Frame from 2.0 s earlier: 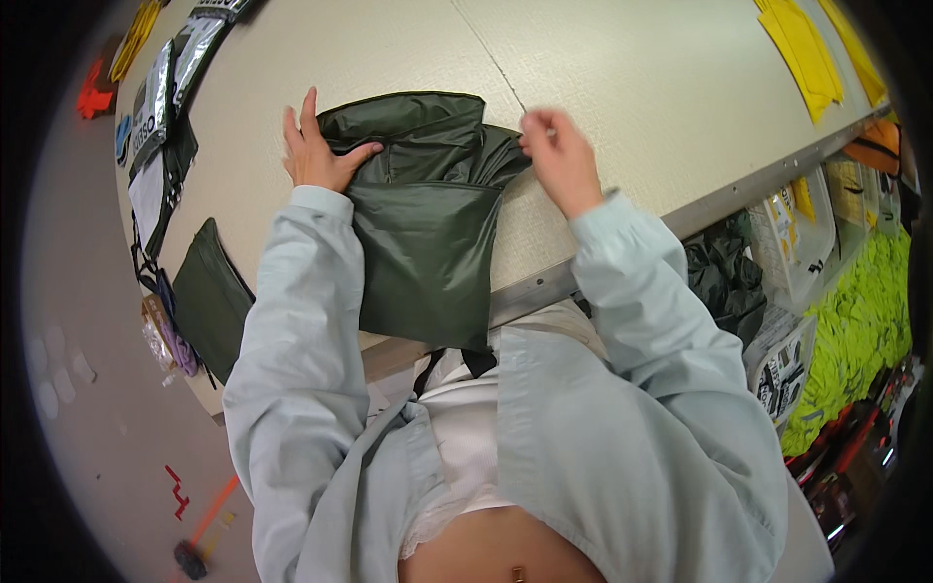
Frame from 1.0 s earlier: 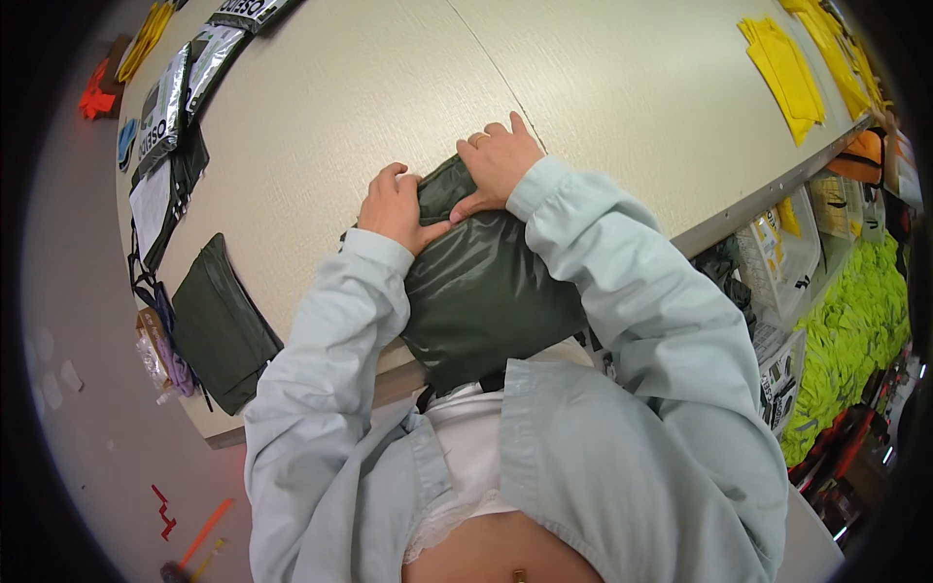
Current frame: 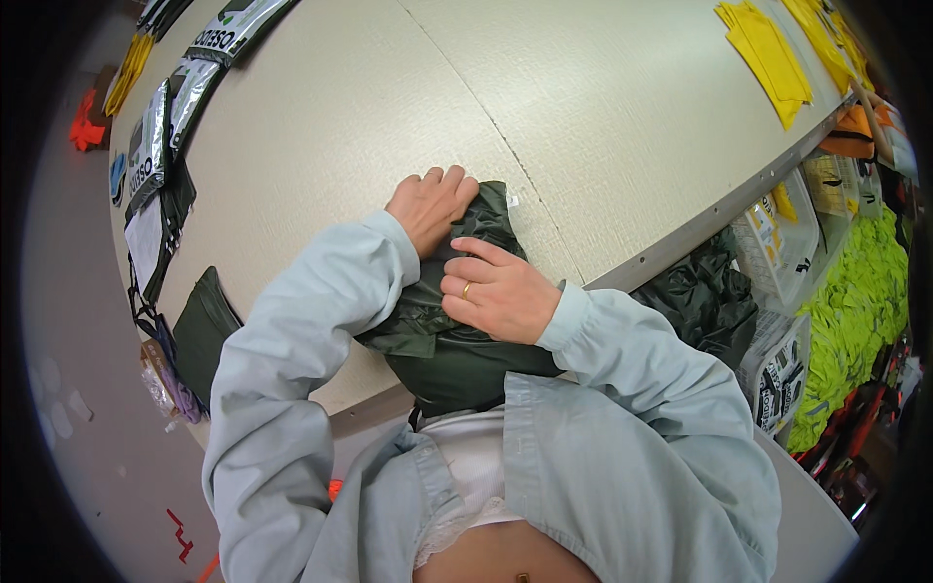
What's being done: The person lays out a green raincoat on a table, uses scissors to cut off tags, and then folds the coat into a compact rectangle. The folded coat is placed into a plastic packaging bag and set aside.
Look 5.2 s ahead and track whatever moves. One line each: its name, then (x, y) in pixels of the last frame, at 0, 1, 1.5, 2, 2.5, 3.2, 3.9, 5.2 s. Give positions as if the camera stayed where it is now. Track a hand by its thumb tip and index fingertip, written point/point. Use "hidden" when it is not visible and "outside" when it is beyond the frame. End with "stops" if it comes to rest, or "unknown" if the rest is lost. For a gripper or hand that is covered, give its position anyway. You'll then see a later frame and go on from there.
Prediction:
dark green fabric pouch: (464, 324) (447, 305) (439, 302) (450, 299) (450, 301) (443, 291) (396, 292) (371, 264)
folded green raincoat: (437, 291) (403, 250) (375, 270) (394, 267) (415, 258) (434, 215) (392, 227) (418, 230)
left hand: (444, 209)/(457, 189) (378, 218)/(380, 205) (375, 219)/(369, 215) (373, 230)/(371, 219) (351, 243)/(344, 236) (348, 232)/(341, 231) (346, 194)/(333, 189) (412, 227)/(371, 197)
right hand: (462, 310)/(463, 304) (445, 249)/(444, 232) (420, 276)/(393, 230) (424, 279)/(398, 246) (406, 244)/(416, 236) (395, 284)/(368, 260) (426, 238)/(448, 226) (456, 218)/(461, 210)

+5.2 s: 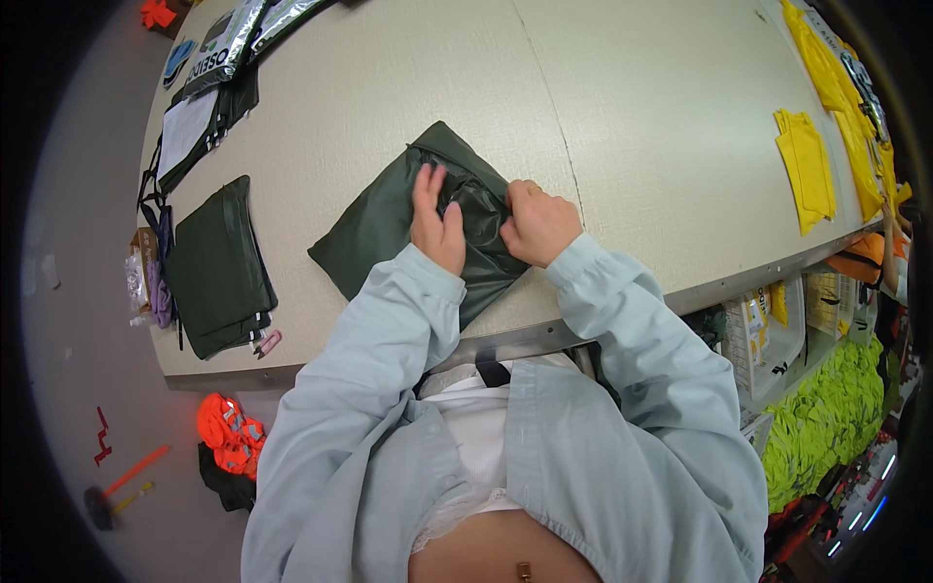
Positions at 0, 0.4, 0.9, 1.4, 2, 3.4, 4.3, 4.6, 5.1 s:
dark green fabric pouch: (420, 226) (420, 227) (412, 241) (414, 252) (416, 253) (427, 243) (432, 246) (445, 249) (425, 238)
folded green raincoat: (475, 211) (452, 191) (456, 208) hidden hidden hidden hidden hidden hidden
left hand: (470, 207)/(443, 166) (482, 209)/(464, 175) (453, 238)/(431, 231) (473, 246)/(464, 240) (488, 255)/(493, 237) (468, 181)/(470, 157) (472, 188)/(472, 158) (487, 217)/(477, 163) (426, 315)/(473, 266)
right hand: (512, 213)/(518, 208) (488, 227)/(486, 200) (486, 257)/(486, 215) (474, 287)/(472, 257) (467, 180)/(463, 176) (484, 294)/(487, 291) (504, 341)/(505, 344) (542, 328)/(544, 308) (515, 294)/(514, 286)

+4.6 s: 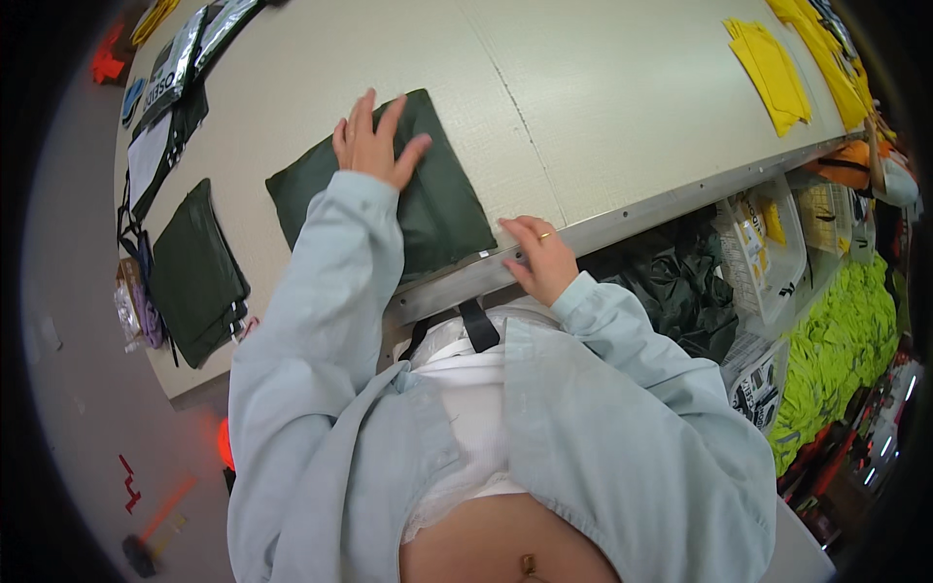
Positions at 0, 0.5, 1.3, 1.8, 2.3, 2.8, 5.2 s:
dark green fabric pouch: (391, 189) (369, 182) hidden hidden hidden hidden hidden
printed Poseidon plastic bag: hidden hidden (361, 140) (291, 88) outside stops
loose green raincoat: hidden hidden hidden hidden hidden (696, 330) (382, 83)
left hand: (428, 149)/(406, 99) (382, 259)/(415, 194) (244, 133)/(249, 107) (142, 151)/(169, 128) (279, 244)/(285, 237) (420, 253)/(428, 245) (339, 203)/(326, 184)
right hand: (509, 255)/(506, 231) (464, 214)/(464, 208) (360, 224)/(414, 159) (282, 60)/(297, 50) (322, 91)/(323, 88) (527, 300)/(525, 292) (499, 172)/(496, 154)

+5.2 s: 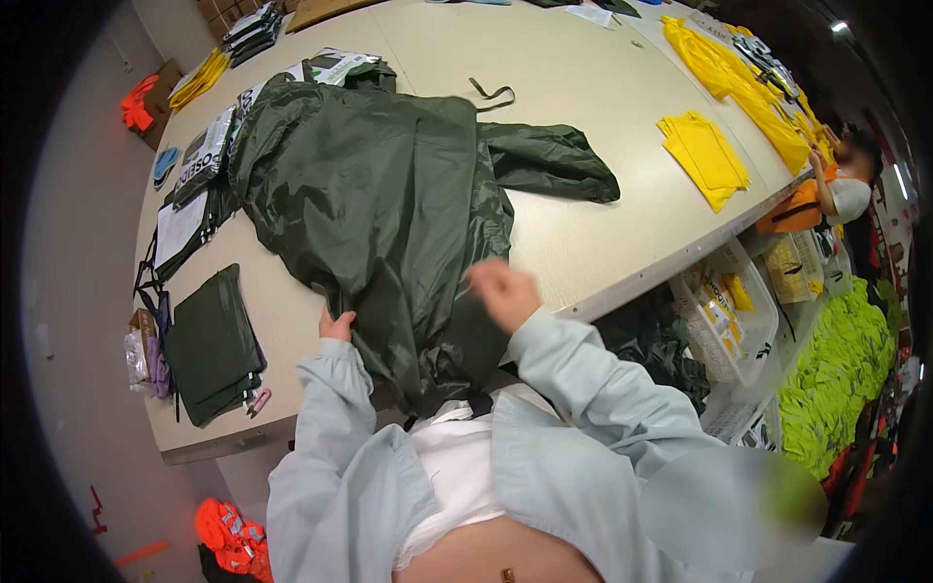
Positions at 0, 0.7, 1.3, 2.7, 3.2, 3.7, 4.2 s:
loose green raincoat: (386, 211) (368, 211) (371, 215) (336, 194) (340, 201) stops
loose green raincoat: hidden hidden hidden (665, 407) (624, 365) (556, 299) (456, 211)
left hand: (350, 305)/(340, 289) (332, 310)/(344, 291) (347, 331)/(314, 315) (306, 276)/(286, 275) (307, 266)/(294, 264) (486, 350)/(408, 226) (388, 208)/(397, 203)
right hand: (471, 281)/(470, 269) (407, 362)/(373, 368) (410, 388)/(392, 388) (743, 445)/(750, 447) unknown

